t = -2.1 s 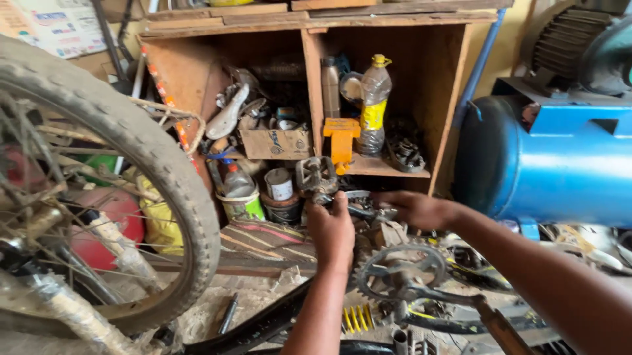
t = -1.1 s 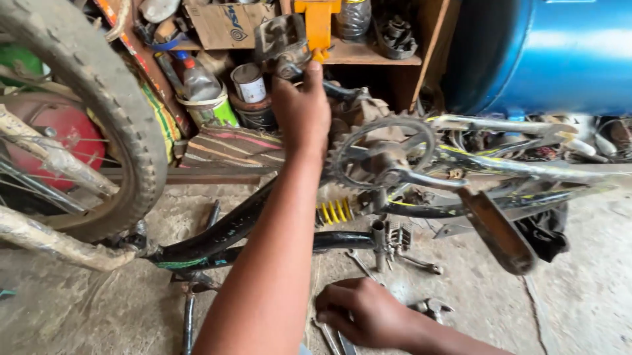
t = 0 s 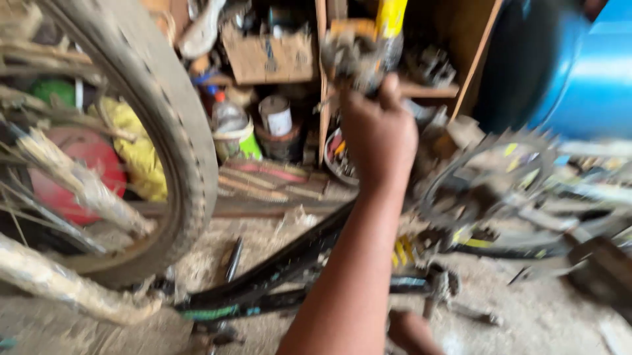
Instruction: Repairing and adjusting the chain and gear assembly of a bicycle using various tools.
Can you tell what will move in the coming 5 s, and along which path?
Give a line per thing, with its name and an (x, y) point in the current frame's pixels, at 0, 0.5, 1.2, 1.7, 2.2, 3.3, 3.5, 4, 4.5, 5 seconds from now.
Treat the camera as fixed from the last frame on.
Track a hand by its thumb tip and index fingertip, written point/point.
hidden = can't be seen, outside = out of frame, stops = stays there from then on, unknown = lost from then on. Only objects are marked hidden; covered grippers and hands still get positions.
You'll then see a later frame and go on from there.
bicycle crankset with chainring and pedals: (486, 182) (452, 179) (448, 181) (450, 180) (452, 184) (471, 177) (459, 183) (444, 187) (437, 179) (452, 182)
short flat steel spanner: hidden hidden hidden hidden hidden (580, 180) (534, 183) (459, 196) (467, 184) (458, 195)
left hand: (392, 74)/(376, 95) (368, 89)/(354, 101) (362, 86)/(343, 99) (362, 84)/(347, 95) (367, 85)/(349, 93) (436, 187)/(403, 165) (442, 221)/(395, 202) (435, 229)/(378, 187) (432, 226)/(375, 182) (437, 230)/(391, 200)
right hand: (372, 339)/(368, 335) (516, 285)/(481, 273) (457, 107)/(438, 104) (433, 97)/(420, 101) (442, 107)/(438, 112) (610, 198)/(568, 204) (552, 211)/(533, 218) (478, 216)/(483, 190) (462, 207)/(457, 179) (456, 211)/(462, 178)

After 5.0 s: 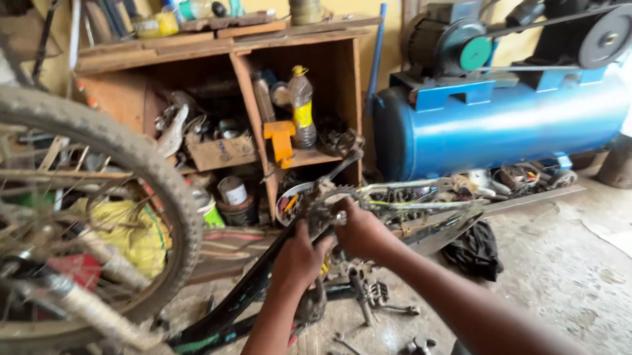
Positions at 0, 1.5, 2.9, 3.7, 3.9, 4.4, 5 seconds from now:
short flat steel spanner: (341, 218) (382, 266) (406, 338) stops
slim open-ended spanner: (348, 345) (348, 345) (348, 345) hidden hidden hidden (419, 218)
left hand: (329, 237)/(307, 227) (361, 262)/(340, 259) (386, 269)/(370, 254) (377, 270)/(361, 255) (376, 269)/(357, 251) (379, 259)/(358, 245) (381, 260)/(351, 247)
right hand: (336, 225)/(339, 208) (359, 327)/(370, 269) (405, 334)/(405, 326) outside (395, 341)/(392, 338) (395, 322)/(389, 318) (422, 214)/(421, 212)

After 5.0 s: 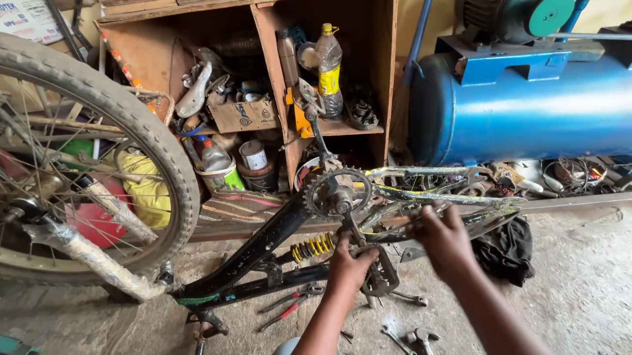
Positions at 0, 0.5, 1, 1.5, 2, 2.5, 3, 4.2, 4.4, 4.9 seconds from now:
bicycle crankset with chainring and pedals: (338, 194) (339, 192) (332, 199) (340, 193) (339, 186) (330, 186) (332, 182) (332, 185) (328, 185) (334, 186)
slim open-ended spanner: (427, 213) (391, 237) (393, 233) (428, 168) (415, 132) (422, 137) (417, 136) (407, 127) (414, 131) (414, 137)
steel claw hammer: (425, 342) (425, 342) (425, 342) (425, 342) (425, 342) hidden hidden (515, 84) (573, 45) (611, 11)
left hand: (377, 252)/(352, 234) (375, 251)/(348, 231) (390, 246)/(367, 231) (403, 198)/(392, 188) (419, 143)/(423, 153) (417, 151)/(426, 160) (423, 156)/(424, 156) (419, 148)/(416, 147) (427, 155)/(418, 152) (435, 163)/(423, 159)
right hand: (428, 210)/(429, 207) (409, 232)/(411, 231) (424, 213)/(425, 214) (428, 154)/(438, 152) (476, 185)/(474, 199) unknown

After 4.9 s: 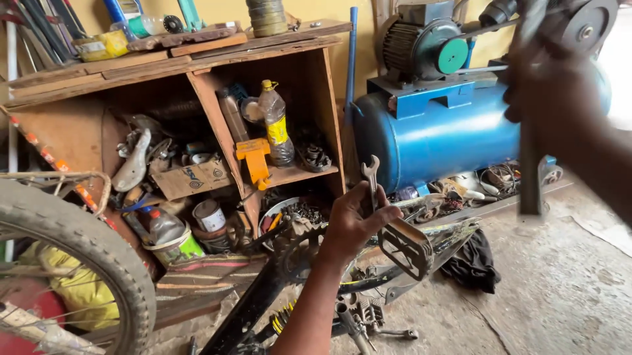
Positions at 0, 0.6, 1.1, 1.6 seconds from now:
slim open-ended spanner: (373, 187) (379, 196) (391, 210) (391, 207)
steel claw hammer: (529, 94) (500, 124) (570, 103) (501, 213)
left hand: (399, 212)/(387, 209) (403, 224)/(389, 227) (410, 224)/(393, 231) (402, 212)/(403, 222)
right hand: (496, 75)/(493, 70) (470, 131)/(467, 115) (531, 77)/(522, 74) (445, 205)/(459, 213)

